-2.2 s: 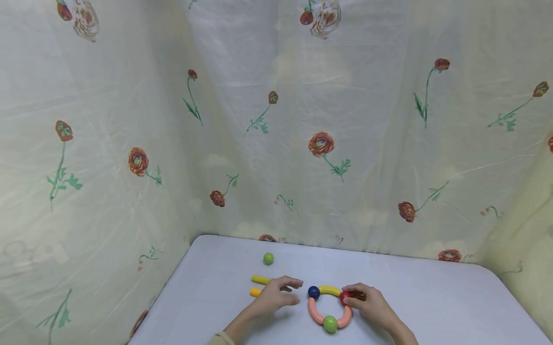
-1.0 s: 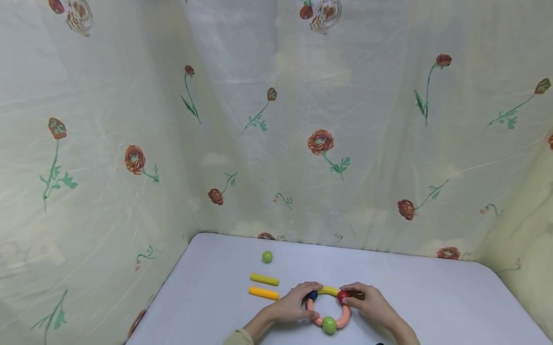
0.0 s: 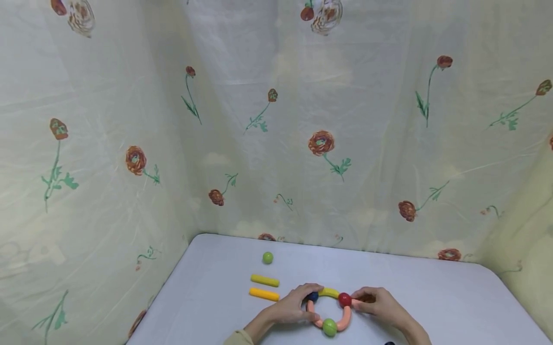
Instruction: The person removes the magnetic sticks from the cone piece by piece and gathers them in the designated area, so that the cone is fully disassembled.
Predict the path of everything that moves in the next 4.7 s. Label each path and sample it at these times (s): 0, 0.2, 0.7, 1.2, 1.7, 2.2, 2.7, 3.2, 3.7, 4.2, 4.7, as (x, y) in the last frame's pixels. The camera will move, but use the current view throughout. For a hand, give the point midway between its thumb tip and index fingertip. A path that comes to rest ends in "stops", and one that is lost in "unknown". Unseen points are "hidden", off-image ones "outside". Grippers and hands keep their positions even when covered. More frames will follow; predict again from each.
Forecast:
straight pink stick: (357, 303) (356, 303) (357, 304) (357, 305) (357, 306) (359, 307) (358, 307) (358, 308) (358, 309) (362, 309) (382, 305)
right hand: (352, 293) (353, 294) (354, 295) (354, 296) (355, 298) (355, 297) (353, 297) (354, 298) (353, 301) (357, 298) (379, 296)

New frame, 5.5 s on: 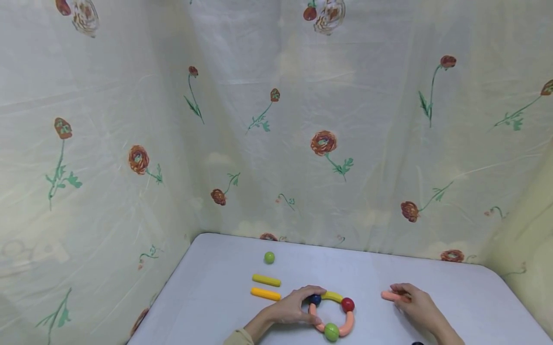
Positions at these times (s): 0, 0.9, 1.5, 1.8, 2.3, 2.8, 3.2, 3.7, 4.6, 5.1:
straight pink stick: (396, 297) (411, 308) stops
curved pink stick: hidden (316, 320) (319, 322) (322, 324) (332, 333) (331, 334) (331, 334) (330, 334) (328, 333) (326, 331)
green ball: hidden (334, 330) (340, 329) (343, 328) stops
dark blue ball: hidden (313, 300) (313, 302) (315, 305) (316, 312) (314, 313) stops
red ball: hidden (344, 300) (342, 295) (339, 294) stops
right hand: (390, 286) (359, 291) (366, 297) (361, 296) (346, 296) stops

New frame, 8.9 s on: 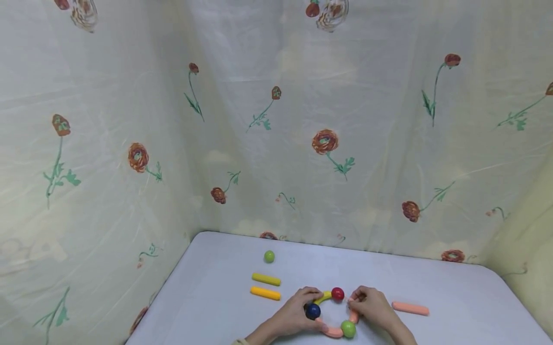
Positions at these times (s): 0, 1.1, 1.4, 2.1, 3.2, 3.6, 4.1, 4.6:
curved pink stick: (354, 314) (380, 323) (382, 320) hidden hidden hidden hidden hidden
curved pink stick: (329, 332) (330, 331) (330, 331) (329, 330) (339, 326) stops
green ball: (348, 329) (348, 328) (348, 328) (349, 328) (343, 308) stops
dark blue ball: (313, 311) (313, 312) (313, 312) (313, 311) (320, 327) (319, 327) (319, 325) (317, 322)
red ball: (338, 294) (338, 296) (338, 296) (339, 295) (321, 296) (326, 298) (320, 294) (318, 291)
curved yellow stick: (323, 297) (324, 297) (324, 297) (325, 297) (314, 309) (314, 311) (312, 310) (310, 308)
right hand: (351, 294) (373, 303) (377, 300) (354, 308) (341, 298) stops

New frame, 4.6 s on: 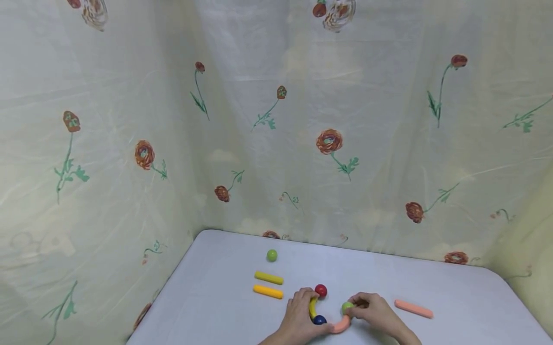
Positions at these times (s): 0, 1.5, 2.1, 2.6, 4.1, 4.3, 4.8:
green ball: (347, 308) (324, 266) stops
dark blue ball: (320, 321) (319, 321) (319, 321) (319, 321) (327, 327) stops
right hand: (347, 298) (328, 258) (328, 258) (338, 266) (347, 310) (346, 307) (345, 304)

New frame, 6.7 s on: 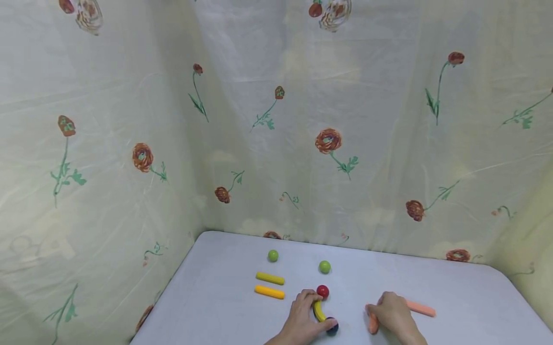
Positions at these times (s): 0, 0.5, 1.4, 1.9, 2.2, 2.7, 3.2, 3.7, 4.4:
dark blue ball: (332, 327) (332, 327) (330, 326) (333, 323) (333, 323) (335, 323) (337, 323) (345, 302) (339, 270)
right hand: (372, 303) (355, 308) (332, 316) (335, 314) (334, 314) (334, 313) (337, 312) (344, 292) (342, 263)

